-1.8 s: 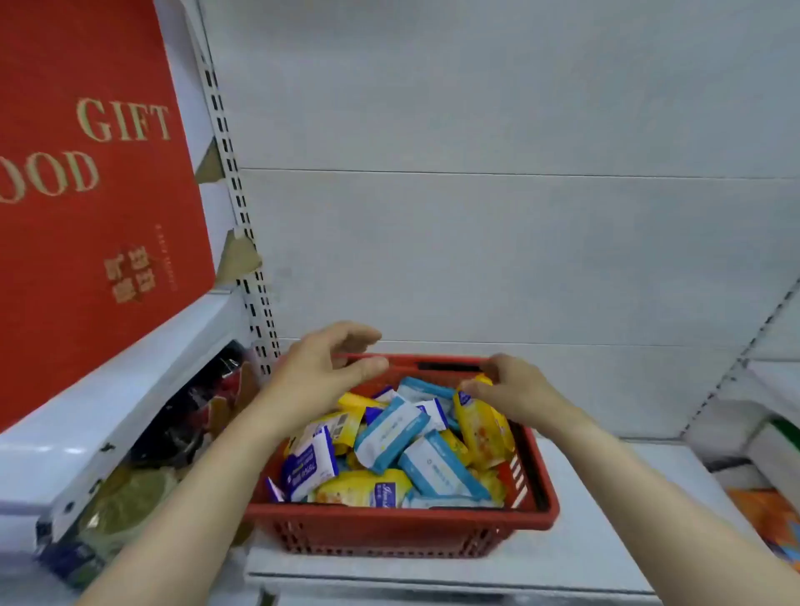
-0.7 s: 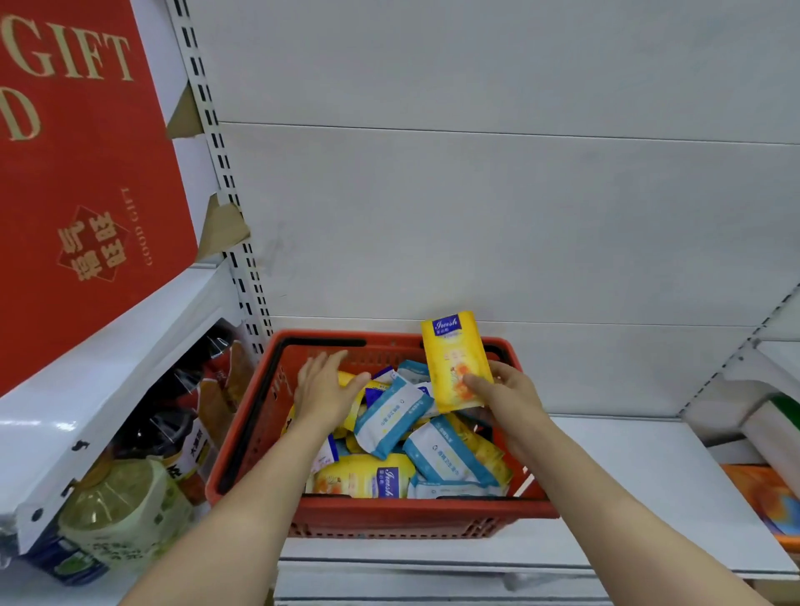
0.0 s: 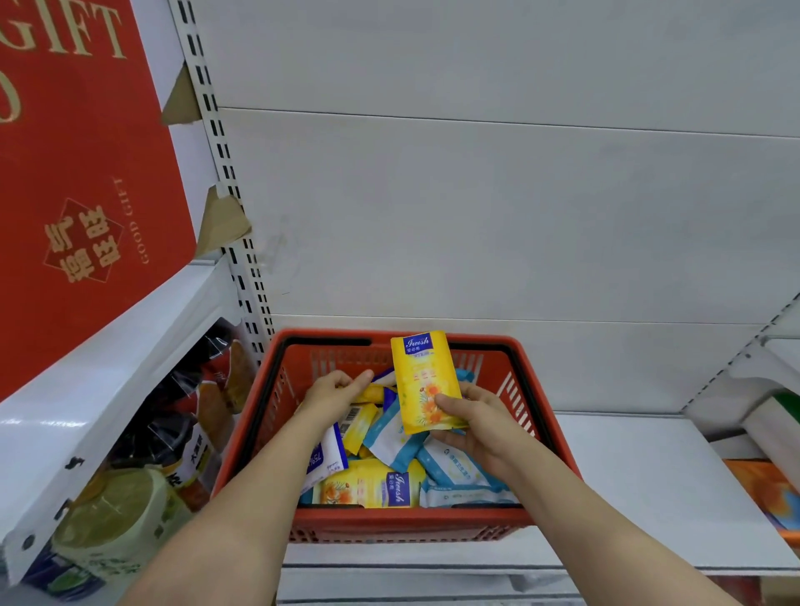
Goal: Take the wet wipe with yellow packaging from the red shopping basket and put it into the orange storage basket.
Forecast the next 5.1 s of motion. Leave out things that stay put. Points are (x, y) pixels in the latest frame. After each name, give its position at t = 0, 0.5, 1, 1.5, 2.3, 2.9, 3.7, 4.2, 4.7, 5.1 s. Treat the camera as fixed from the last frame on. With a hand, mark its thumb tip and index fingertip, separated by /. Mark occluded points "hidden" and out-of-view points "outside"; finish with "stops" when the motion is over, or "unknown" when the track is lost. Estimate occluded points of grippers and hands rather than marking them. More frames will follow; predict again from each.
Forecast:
yellow wet wipe pack: (426, 381) (439, 385) (458, 377) (575, 421) outside outside outside outside outside outside
yellow wet wipe pack: (368, 394) (385, 411) (387, 384) (496, 409) outside outside outside outside outside outside
left hand: (372, 371)/(352, 395) (407, 397)/(362, 397) (389, 372)/(385, 385) (479, 384)/(476, 395) outside outside outside outside outside outside
right hand: (432, 400)/(433, 389) (437, 407)/(445, 383) (471, 381)/(460, 377) (577, 422)/(564, 413) outside outside outside outside outside outside

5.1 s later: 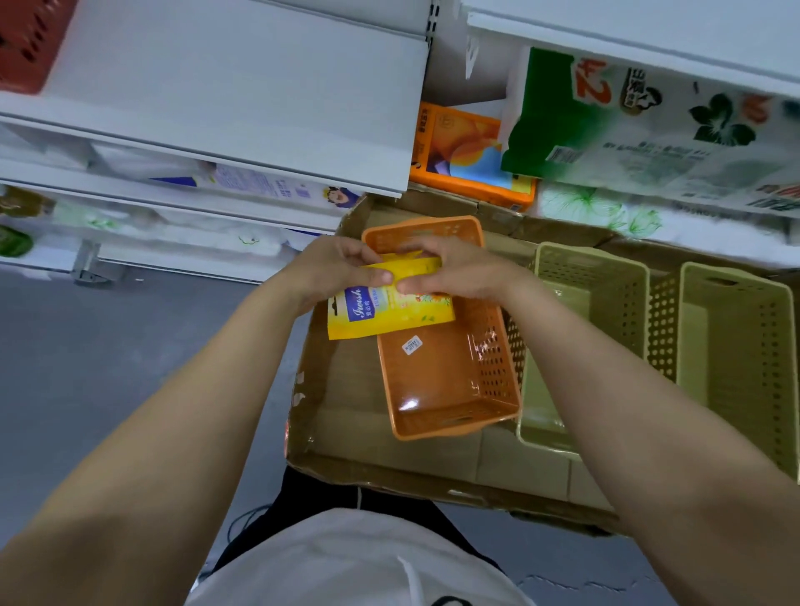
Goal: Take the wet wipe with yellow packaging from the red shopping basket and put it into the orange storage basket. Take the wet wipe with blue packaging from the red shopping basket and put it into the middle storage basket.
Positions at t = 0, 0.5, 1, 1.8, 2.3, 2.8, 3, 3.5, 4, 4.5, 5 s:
yellow wet wipe pack: (406, 259) (406, 259) (406, 259) (422, 279) (425, 269) stops
yellow wet wipe pack: (389, 299) (447, 301) (413, 331) (413, 343) (411, 319) (418, 320) (429, 320) stops
orange storage basket: (440, 331) (436, 327) (426, 324) (430, 326) (430, 322) (432, 315) (437, 301) stops
left hand: (393, 278)/(385, 270) (383, 282)/(370, 248) (387, 267)/(380, 234) (387, 266)/(383, 233) (386, 280)/(382, 249) (386, 275)/(382, 252) (377, 289)/(372, 275) (16, 282)/(41, 237) outside outside outside
right hand: (396, 279)/(396, 254) (444, 290)/(453, 267) (418, 319)/(428, 305) (404, 355)/(417, 274) (415, 340)/(426, 269) (421, 318)/(432, 285) (442, 310)/(445, 283) (306, 319)/(321, 254) outside outside outside

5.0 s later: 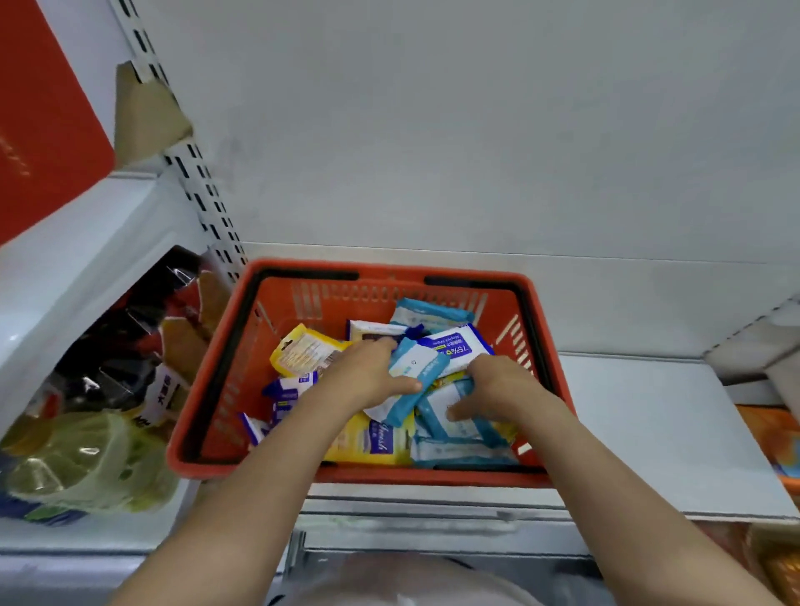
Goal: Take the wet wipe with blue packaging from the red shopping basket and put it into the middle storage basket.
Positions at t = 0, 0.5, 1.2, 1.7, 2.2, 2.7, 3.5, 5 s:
light blue wet wipe pack: (451, 410) (481, 368) outside outside outside outside outside outside
light blue wet wipe pack: (408, 379) (409, 326) outside outside outside outside outside outside
left hand: (422, 384)/(394, 344) (415, 317)/(409, 310) outside/(785, 547) outside outside outside outside outside
right hand: (445, 414)/(463, 394) (481, 348)/(484, 348) outside outside outside outside outside outside

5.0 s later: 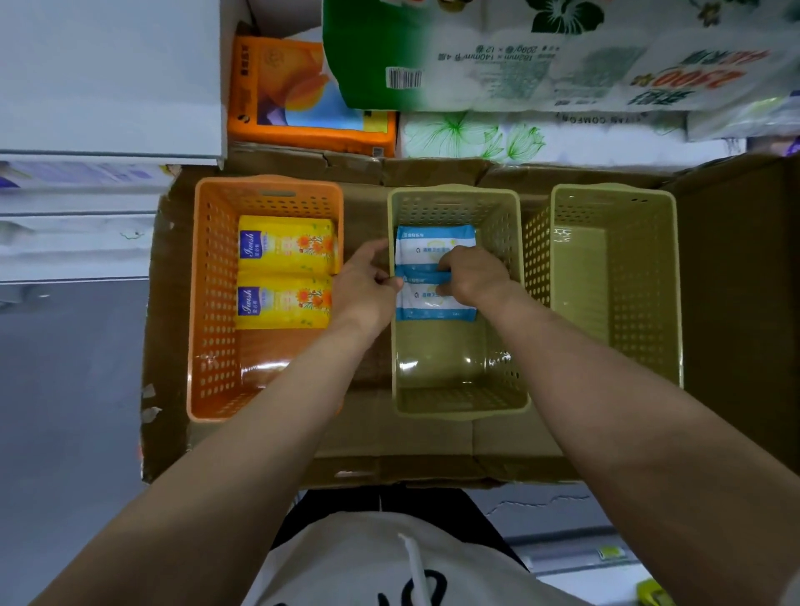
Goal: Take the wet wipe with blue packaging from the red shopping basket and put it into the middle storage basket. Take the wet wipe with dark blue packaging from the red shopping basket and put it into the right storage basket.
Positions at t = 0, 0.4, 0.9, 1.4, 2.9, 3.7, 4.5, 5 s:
left hand: (396, 275)/(385, 237) (396, 268)/(383, 228) (397, 275)/(370, 246) (45, 417)/(19, 360) outside outside outside outside
right hand: (437, 287)/(439, 260) (443, 279)/(439, 253) (444, 276)/(437, 249) (270, 342)/(247, 271) outside outside outside unknown

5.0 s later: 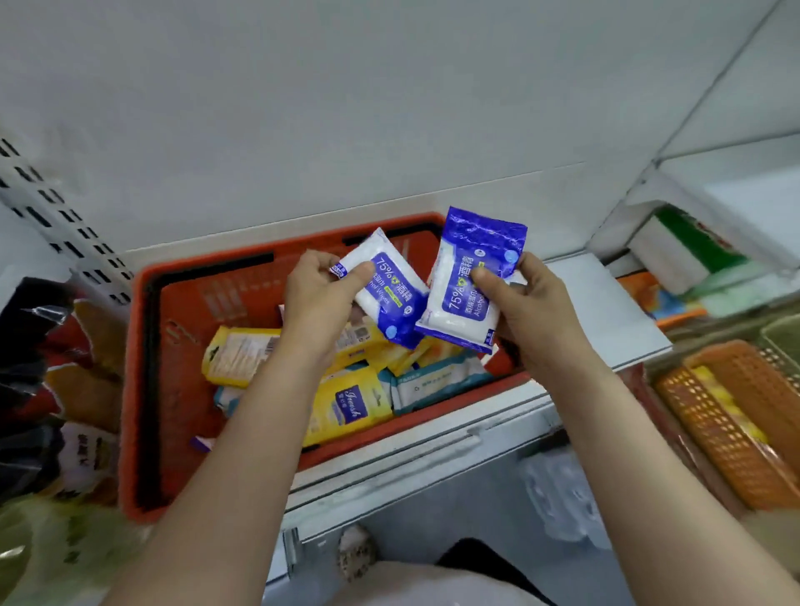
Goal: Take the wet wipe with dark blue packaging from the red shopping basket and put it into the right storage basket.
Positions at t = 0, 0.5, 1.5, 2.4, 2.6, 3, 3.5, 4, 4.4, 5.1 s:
dark blue wet wipe pack: (471, 279) outside outside outside outside outside outside outside outside outside
dark blue wet wipe pack: (386, 287) (725, 417) outside outside outside outside outside outside outside outside
left hand: (366, 268)/(345, 266) (694, 393)/(679, 371) outside outside outside outside outside outside stops
right hand: (473, 273)/(482, 262) outside outside outside outside outside outside outside outside outside

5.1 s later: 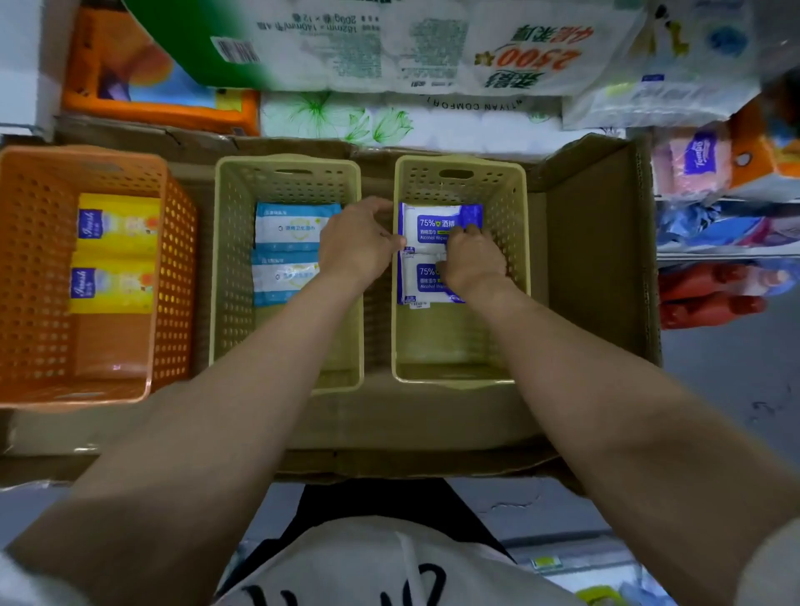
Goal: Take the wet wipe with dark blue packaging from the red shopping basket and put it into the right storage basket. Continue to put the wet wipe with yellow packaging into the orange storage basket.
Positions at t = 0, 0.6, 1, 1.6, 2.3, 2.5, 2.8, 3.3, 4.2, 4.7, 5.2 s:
dark blue wet wipe pack: (439, 226) (423, 249) (423, 249) hidden hidden hidden hidden hidden hidden hidden hidden
left hand: (406, 235)/(391, 203) (165, 378)/(151, 339) outside unknown
right hand: (445, 263)/(455, 237) (378, 258)/(381, 209) outside unknown

